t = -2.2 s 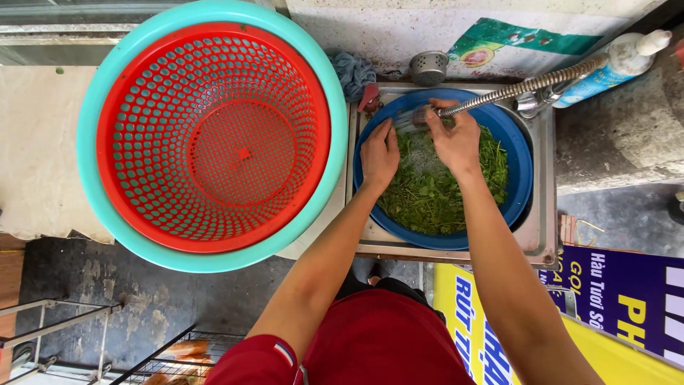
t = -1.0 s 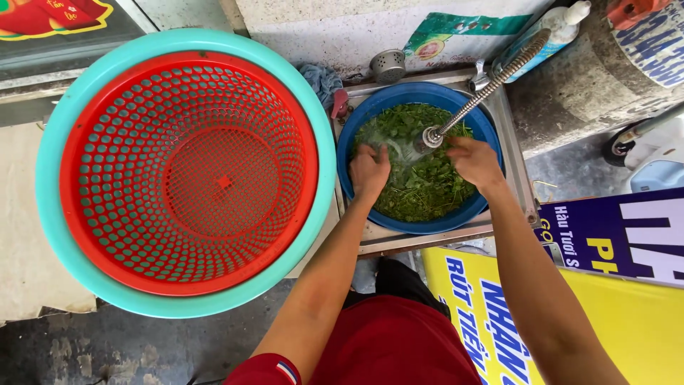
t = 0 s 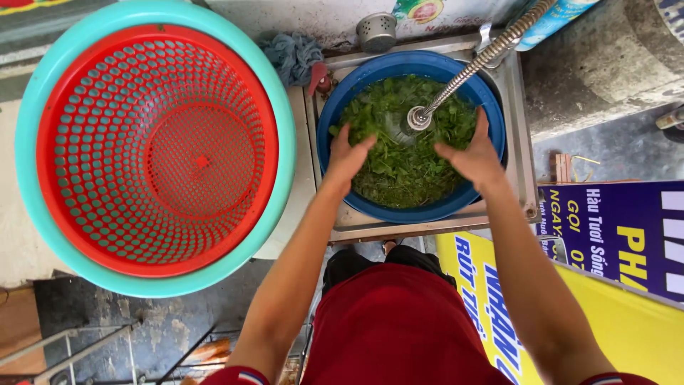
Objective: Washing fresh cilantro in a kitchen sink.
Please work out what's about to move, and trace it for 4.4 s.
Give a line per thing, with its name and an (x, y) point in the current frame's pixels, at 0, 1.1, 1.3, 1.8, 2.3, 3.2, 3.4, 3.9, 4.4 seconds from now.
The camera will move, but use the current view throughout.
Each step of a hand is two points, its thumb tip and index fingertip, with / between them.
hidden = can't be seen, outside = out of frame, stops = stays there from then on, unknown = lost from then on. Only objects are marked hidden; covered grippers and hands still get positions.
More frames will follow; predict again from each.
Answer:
fresh green cilantro: (408, 150) (425, 153) (407, 153) (410, 140) (412, 154) (403, 157) (406, 145) (408, 144) (411, 151)
left hand: (378, 137)/(352, 125) (404, 183)/(396, 157) (372, 161)/(364, 158) (378, 192)/(382, 148) (389, 135)/(384, 130) (375, 137)/(364, 126) (376, 158)/(368, 136) (378, 180)/(368, 152) (393, 159)/(390, 134)
right hand: (436, 146)/(474, 116) (439, 149)/(448, 120) (455, 153)/(466, 128) (416, 191)/(408, 145) (445, 152)/(456, 123) (438, 154)/(448, 145) (408, 176)/(410, 157) (400, 173)/(406, 163) (428, 141)/(425, 138)

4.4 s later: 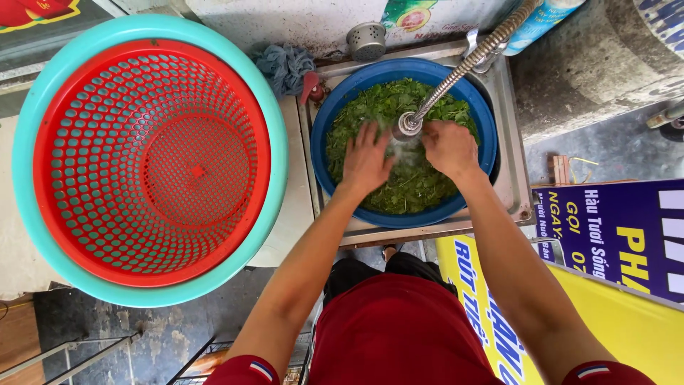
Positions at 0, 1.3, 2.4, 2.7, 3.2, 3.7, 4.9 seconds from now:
flexible metal faucet hose with spray head: (470, 62) (470, 62) (464, 74) (464, 69) (466, 73) (459, 64) (459, 64)
left hand: (387, 162)/(384, 137) (382, 137)/(376, 109) (385, 128)/(392, 121) (395, 143)/(387, 114) (421, 151)/(410, 123) (367, 129)/(372, 118) (387, 121)/(385, 107)
right hand: (421, 143)/(418, 139) (424, 135)/(435, 110) (445, 100)/(441, 99) (470, 45)/(469, 25) (428, 105)/(419, 106) (397, 123)/(385, 121) (387, 112)/(376, 111)

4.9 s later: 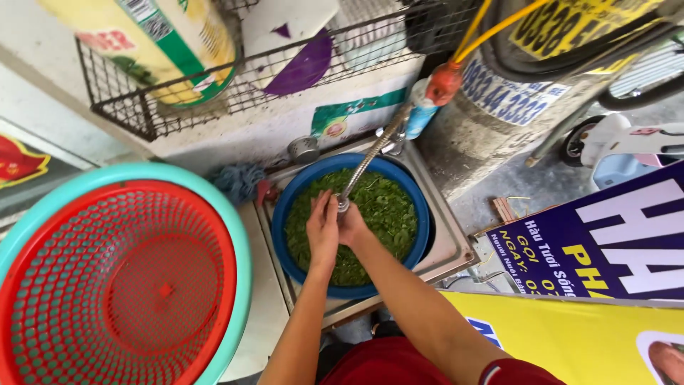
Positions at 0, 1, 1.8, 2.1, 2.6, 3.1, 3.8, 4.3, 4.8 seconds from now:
flexible metal faucet hose with spray head: (376, 148) (377, 153) (378, 153) (378, 152) (377, 149) (377, 153) (377, 152) (377, 152) (359, 147)
left hand: (335, 201)/(332, 191) (359, 203)/(350, 192) (363, 204)/(352, 192) (361, 200)/(352, 188) (360, 200)/(350, 190) (360, 201)/(351, 189) (361, 201)/(352, 188) (361, 201)/(351, 188) (332, 183)/(323, 179)
right hand: (337, 194)/(326, 194) (376, 169)/(378, 164) (388, 152)/(380, 129) (387, 152)/(382, 133) (388, 148)/(379, 129) (383, 151)/(380, 132) (385, 152)/(386, 129) (393, 154)/(396, 143) (383, 187)/(383, 173)

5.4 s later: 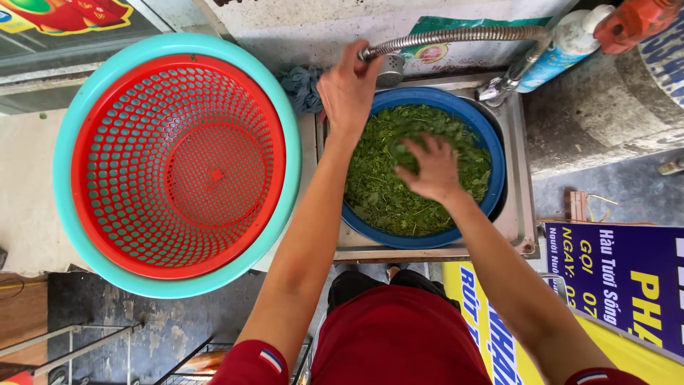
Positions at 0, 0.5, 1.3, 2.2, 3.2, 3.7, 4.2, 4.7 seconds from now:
flexible metal faucet hose with spray head: (460, 34) (395, 71) stops
left hand: (380, 58)/(365, 43) (384, 198)/(387, 165) (400, 150)/(395, 147) (382, 159)/(378, 149) (386, 173)/(387, 170) (406, 169)/(408, 167) (391, 181)/(392, 134) (385, 195)/(387, 185)
right hand: (398, 172)/(405, 140) (412, 182)/(413, 155) (438, 141)/(438, 123) (436, 155)/(440, 117) (448, 184)/(441, 157) (447, 167)/(446, 156) (425, 165)/(425, 145) (423, 188)/(430, 162)

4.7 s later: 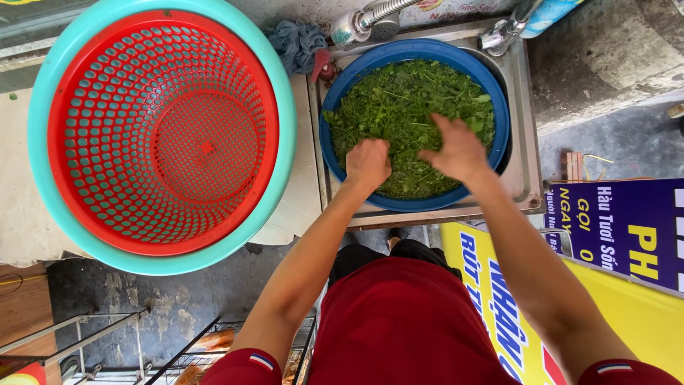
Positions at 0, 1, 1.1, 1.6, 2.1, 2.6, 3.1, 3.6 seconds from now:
fresh green cilantro: (408, 126) (411, 124) (411, 125) (413, 129) (422, 109) (415, 118) (410, 126) (411, 123)
left hand: (386, 159)/(387, 148) (364, 132)/(355, 134) (365, 121)/(350, 110) (395, 93)/(393, 97) (412, 106)/(414, 81) (413, 110)/(406, 94) (374, 161)/(368, 131) (389, 167)/(377, 130)
right hand: (425, 148)/(432, 120) (458, 123)/(468, 97) (452, 113)/(471, 93) (408, 118)/(434, 96) (448, 109)/(449, 88) (435, 134)/(445, 106) (443, 138)/(441, 109) (423, 166)/(421, 127)

